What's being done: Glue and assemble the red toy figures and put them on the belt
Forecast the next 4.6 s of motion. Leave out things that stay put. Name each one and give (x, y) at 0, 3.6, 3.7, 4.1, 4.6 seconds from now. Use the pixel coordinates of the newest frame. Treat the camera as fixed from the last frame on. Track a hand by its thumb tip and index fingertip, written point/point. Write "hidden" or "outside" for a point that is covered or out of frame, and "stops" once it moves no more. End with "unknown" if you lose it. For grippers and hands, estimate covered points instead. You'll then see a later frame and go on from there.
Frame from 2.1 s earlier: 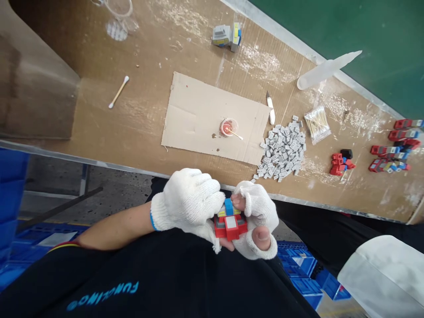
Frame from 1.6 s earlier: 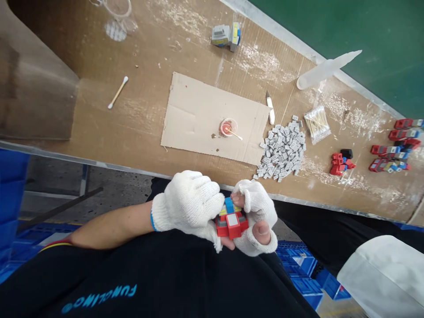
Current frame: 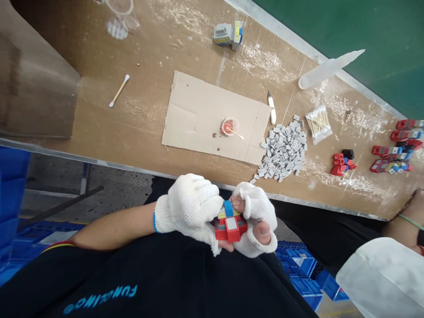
red toy figure with blue and yellow top: (230, 223) (230, 222) (229, 225) (229, 222) (235, 206)
left hand: (244, 258)/(207, 212) (241, 258)/(206, 215) (242, 256)/(207, 215) (241, 256)/(207, 214) (226, 208)/(218, 212)
right hand: (260, 225)/(228, 214) (243, 232)/(221, 214) unknown

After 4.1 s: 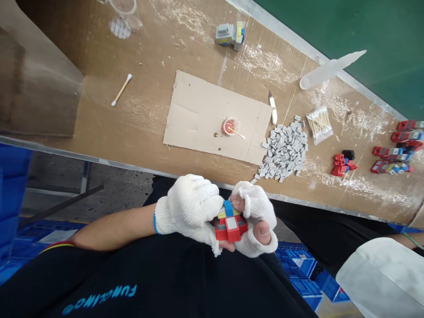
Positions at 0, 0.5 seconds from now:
red toy figure with blue and yellow top: (231, 222) (237, 205)
left hand: (242, 255)/(208, 213) (228, 206)/(219, 211)
right hand: (259, 225)/(228, 212) (265, 211)/(237, 196)

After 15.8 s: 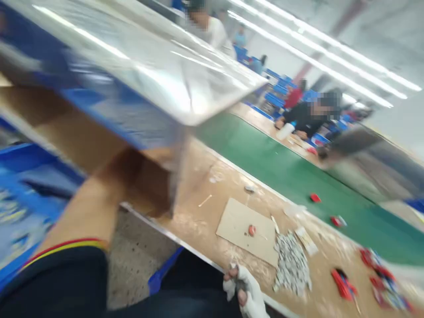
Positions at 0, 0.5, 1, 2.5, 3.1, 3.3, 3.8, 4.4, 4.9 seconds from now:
red toy figure with light blue windows: hidden hidden (235, 251) (247, 204) (242, 201) (246, 201) stops
right hand: (239, 298)/(226, 273) (255, 301)/(234, 275) (279, 231)/(276, 224) (260, 232)/(260, 238) (262, 226)/(265, 236) (261, 226)/(264, 236) (263, 228)/(265, 237) (258, 226)/(261, 233) (261, 229)/(264, 235)

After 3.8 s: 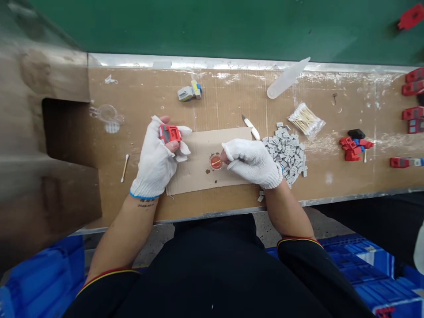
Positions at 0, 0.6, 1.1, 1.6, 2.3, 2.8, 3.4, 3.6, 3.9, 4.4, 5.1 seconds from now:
red toy figure with light blue windows: (170, 135) (175, 135) (175, 135) (183, 140) (206, 162) (209, 163) (208, 164) stops
cotton swab glue applicator: (219, 162) (221, 157) (221, 161) (219, 158) (221, 172) (221, 170) (222, 169) (221, 170) (220, 172) (225, 170) (233, 168)
left hand: (181, 138)/(167, 122) (181, 140)/(171, 126) (182, 141)/(171, 127) (192, 151)/(179, 130) (206, 169)/(212, 160) (211, 174)/(214, 162) (211, 173)/(213, 162) (210, 173)/(211, 160) (208, 171)/(213, 158) (207, 173)/(207, 156) (208, 173)/(209, 159)
right hand: (222, 159)/(228, 169) (217, 156)/(225, 164) (222, 160)/(225, 168) (219, 158)/(226, 167) (216, 171)/(239, 182) (212, 178)/(230, 181) (212, 181)/(225, 178) (213, 180)/(223, 180) (213, 175)/(223, 176) unknown

